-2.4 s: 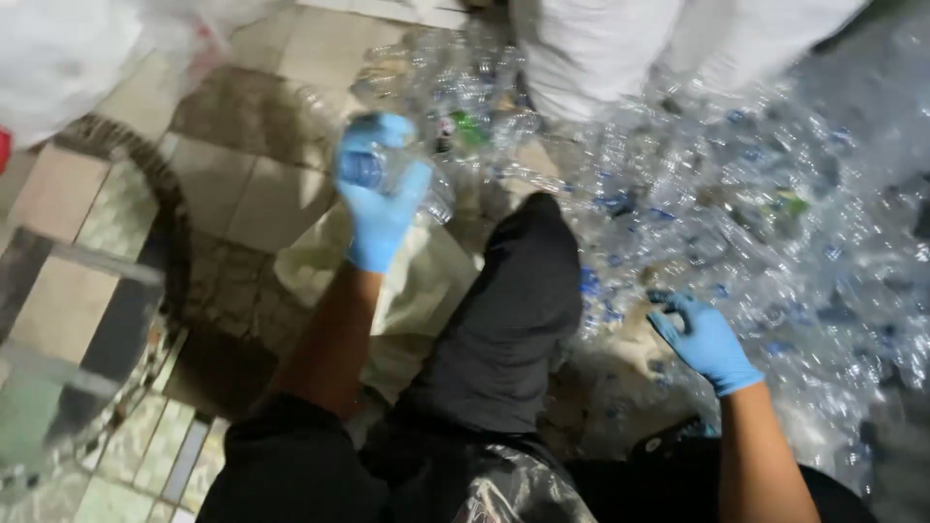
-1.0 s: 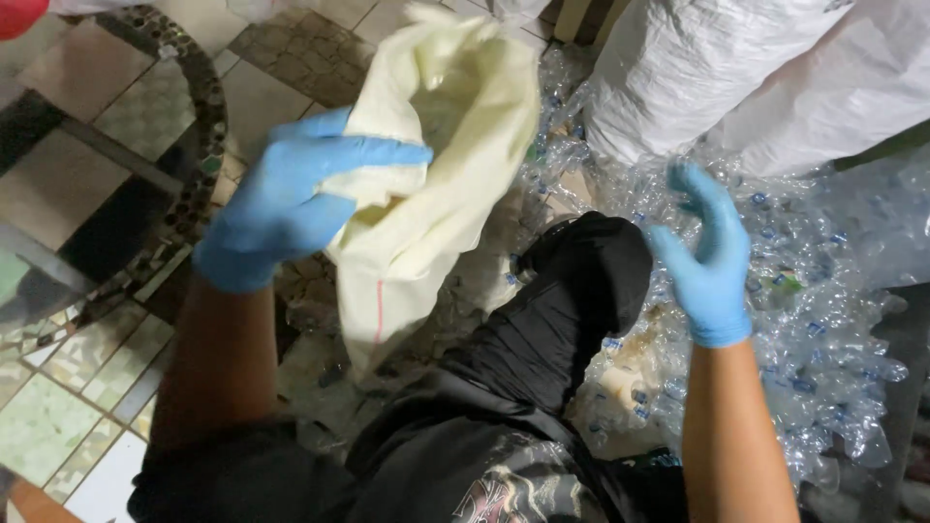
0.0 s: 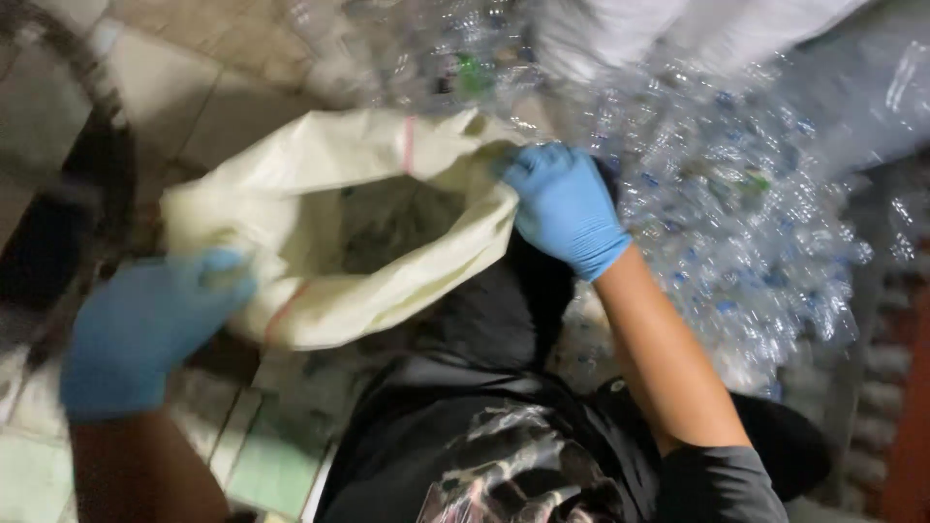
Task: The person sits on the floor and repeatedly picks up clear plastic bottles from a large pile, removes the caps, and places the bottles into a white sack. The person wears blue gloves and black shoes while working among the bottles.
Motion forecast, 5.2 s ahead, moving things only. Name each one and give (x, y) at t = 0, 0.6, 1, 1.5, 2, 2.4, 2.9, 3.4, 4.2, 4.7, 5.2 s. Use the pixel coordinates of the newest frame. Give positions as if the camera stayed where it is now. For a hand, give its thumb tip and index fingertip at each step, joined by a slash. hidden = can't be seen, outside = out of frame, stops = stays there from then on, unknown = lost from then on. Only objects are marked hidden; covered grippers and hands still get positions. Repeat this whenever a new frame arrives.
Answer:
pale cream woven sack: (349, 232) (362, 210) (362, 210) (362, 210) (362, 210) (362, 210) (362, 210) (362, 210) (416, 270) (291, 224) (243, 218)
clear plastic bottle: hidden hidden hidden hidden (772, 262) (788, 316) (734, 287) (684, 245) hidden hidden hidden
left hand: (242, 283)/(225, 283) (724, 269)/(748, 259) (749, 193)/(737, 180) (715, 284)/(708, 274) (753, 255)/(830, 220) (789, 328)/(751, 348) (713, 321)/(711, 259) (698, 277)/(650, 232) (365, 212)/(352, 165) (200, 124)/(155, 106) (495, 227)/(461, 152)
right hand: (520, 196)/(502, 163) (873, 260)/(884, 227) (882, 311)/(888, 299) (761, 253)/(804, 245) (772, 259)/(782, 236) (843, 368)/(851, 279) (743, 284)/(762, 267) (756, 304)/(768, 271) (760, 296)/(759, 277) (759, 294)/(755, 274) (735, 277)/(727, 263)

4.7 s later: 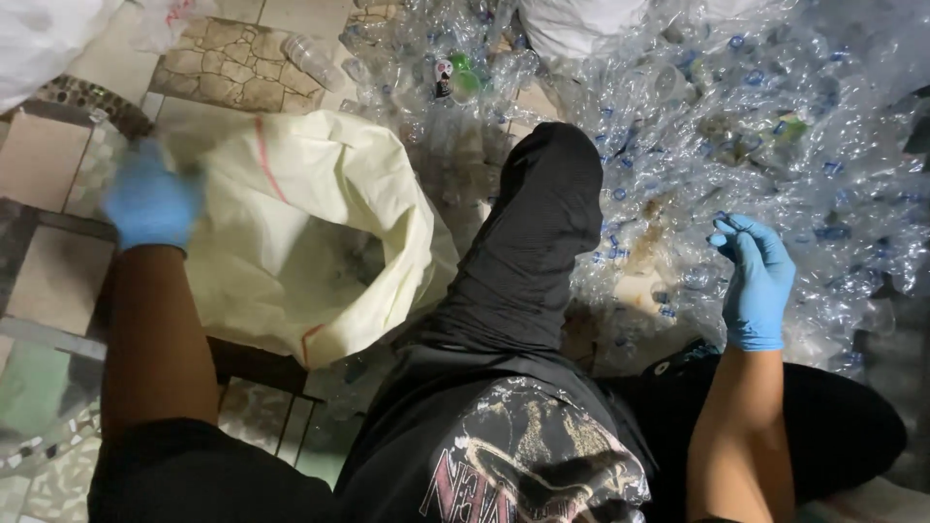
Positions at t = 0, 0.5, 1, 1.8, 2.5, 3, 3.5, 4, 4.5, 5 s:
pale cream woven sack: (305, 240) (528, 133) stops
clear plastic bottle: hidden hidden hidden hidden (797, 163) (821, 168) (838, 210) (839, 187) (830, 195) (855, 179)
left hand: (195, 165)/(155, 156) (448, 215)/(403, 152) (742, 161)/(762, 106) (763, 145)/(768, 116) (749, 172)/(812, 114) (777, 215)/(767, 199) (795, 246)/(800, 248) (810, 238)/(787, 221) (782, 234)/(772, 230) (824, 209)/(826, 158)
right hand: (742, 239)/(736, 218) (721, 225)/(712, 212) (639, 263)/(645, 252) (722, 196)/(764, 184) (810, 178)/(798, 153) (828, 182)/(866, 143) (892, 179)/(883, 155) (875, 148)/(886, 153) (880, 155)/(888, 158) (916, 154)/outside

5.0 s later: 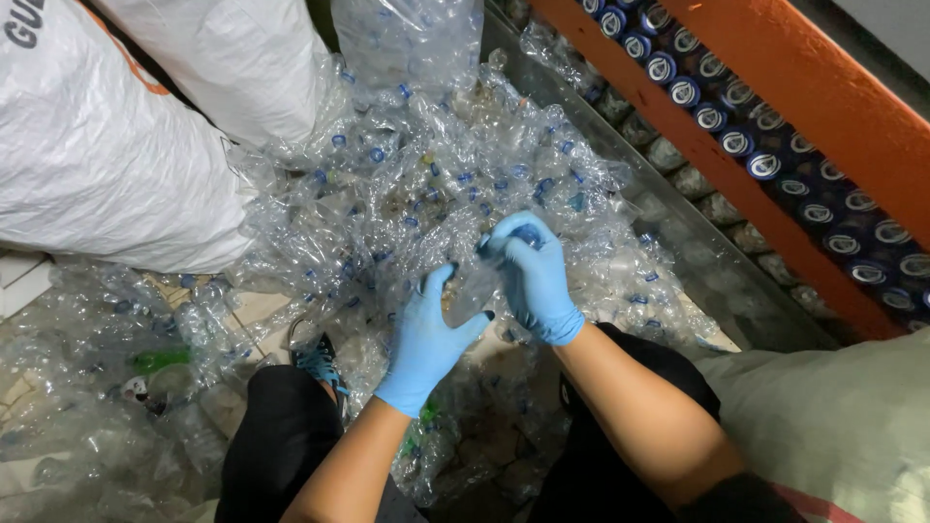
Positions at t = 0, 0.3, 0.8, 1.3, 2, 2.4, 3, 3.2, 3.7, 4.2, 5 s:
clear plastic bottle: (480, 283) (495, 273) (493, 309) (495, 290) (493, 286) (497, 333) (462, 244) (440, 254) outside outside hidden
left hand: (489, 316)/(453, 268) (465, 310)/(457, 249) (505, 366)/(499, 365) (505, 335)/(474, 289) (477, 318)/(466, 296) (512, 371)/(512, 376) (463, 304)/(445, 275) (440, 311)/(423, 278) outside outside outside
right hand: (489, 243)/(498, 236) (520, 220)/(524, 215) (516, 267)/(517, 257) (501, 233)/(510, 229) (505, 238)/(509, 228) (509, 292)/(508, 280) (506, 178)/(492, 162) (513, 184)/(505, 175) (469, 214)/(463, 214) (483, 239)/(472, 234) (455, 274)/(445, 270)

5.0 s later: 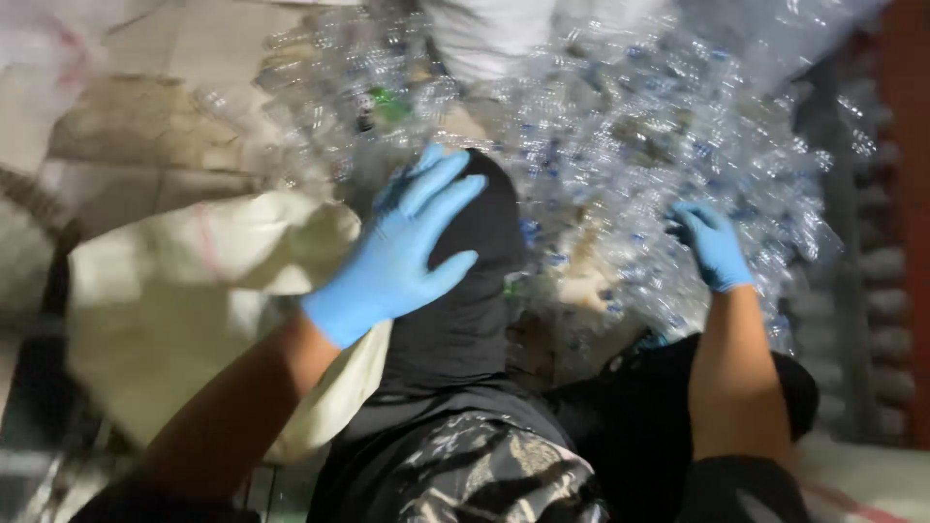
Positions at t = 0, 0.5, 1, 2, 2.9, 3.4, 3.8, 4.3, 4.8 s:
clear plastic bottle: hidden hidden hidden (719, 126) (726, 187) (709, 201) (722, 180) (727, 194) (706, 211)
left hand: (468, 254)/(477, 178) (626, 198)/(627, 179) (634, 211)/(624, 208) (707, 160)/(702, 159) (693, 222)/(698, 209) (680, 244)/(687, 229) (682, 224)/(673, 205) (688, 239)/(673, 232) (718, 251)/(687, 258)
right hand: (682, 212)/(672, 206) (637, 222)/(642, 215) (622, 182)/(650, 153) (704, 180)/(698, 172) (721, 178)/(729, 179) (722, 180)/(726, 181) (757, 168)/(768, 141) (722, 190)/(742, 159) (723, 201)/(733, 175)

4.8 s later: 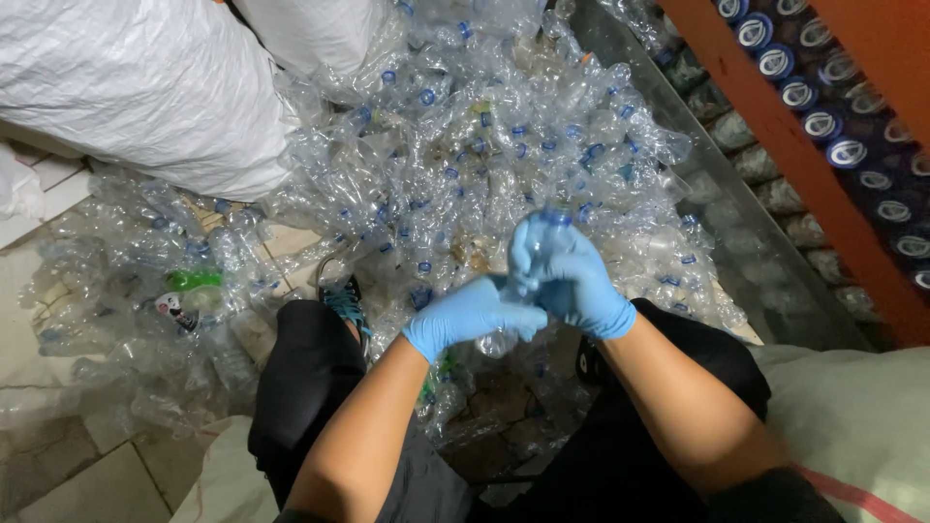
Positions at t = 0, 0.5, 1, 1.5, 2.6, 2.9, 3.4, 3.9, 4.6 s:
clear plastic bottle: (523, 283) (549, 241) (540, 293) (566, 232) (536, 297) (545, 246) (546, 237) (541, 308) (461, 275)
left hand: (556, 323)/(541, 320) (517, 291)/(511, 257) (517, 373)/(536, 367) (521, 297)/(524, 228) (490, 358)/(521, 359) (534, 308)/(522, 262) (535, 289)/(522, 265) (530, 353)/(562, 351) (417, 349)/(434, 300)
right hand: (527, 277)/(524, 238) (549, 232)/(555, 194) (552, 299)/(526, 249) (559, 207)/(578, 181) (562, 299)/(531, 249) (563, 237)/(559, 200) (544, 234)/(543, 192) (573, 323)/(533, 277) (600, 189)/(529, 176)

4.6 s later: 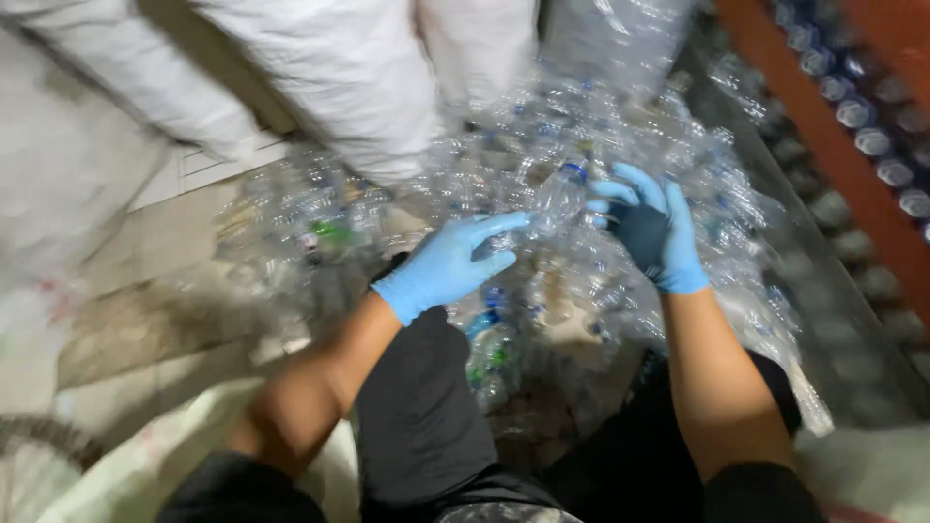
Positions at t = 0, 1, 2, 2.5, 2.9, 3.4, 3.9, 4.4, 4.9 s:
clear plastic bottle: (549, 211) outside hidden hidden hidden hidden hidden hidden hidden
clear plastic bottle: hidden hidden hidden hidden (619, 240) (600, 286) (580, 343) (575, 329) (550, 331)
left hand: (502, 258)/(526, 218) outside (540, 284)/(537, 272) (561, 283)/(557, 269) (571, 277)/(574, 228) (589, 319)/(580, 319) (565, 346)/(592, 352) (572, 339)/(566, 333) (591, 354)/(593, 346)
right hand: (675, 177)/(617, 164) (590, 248)/(579, 251) (544, 334)/(548, 323) (629, 263)/(654, 235) (622, 240)/(632, 239) (633, 265)/(631, 252) (600, 335)/(584, 285) (554, 318)/(576, 276) (540, 329)/(568, 294)

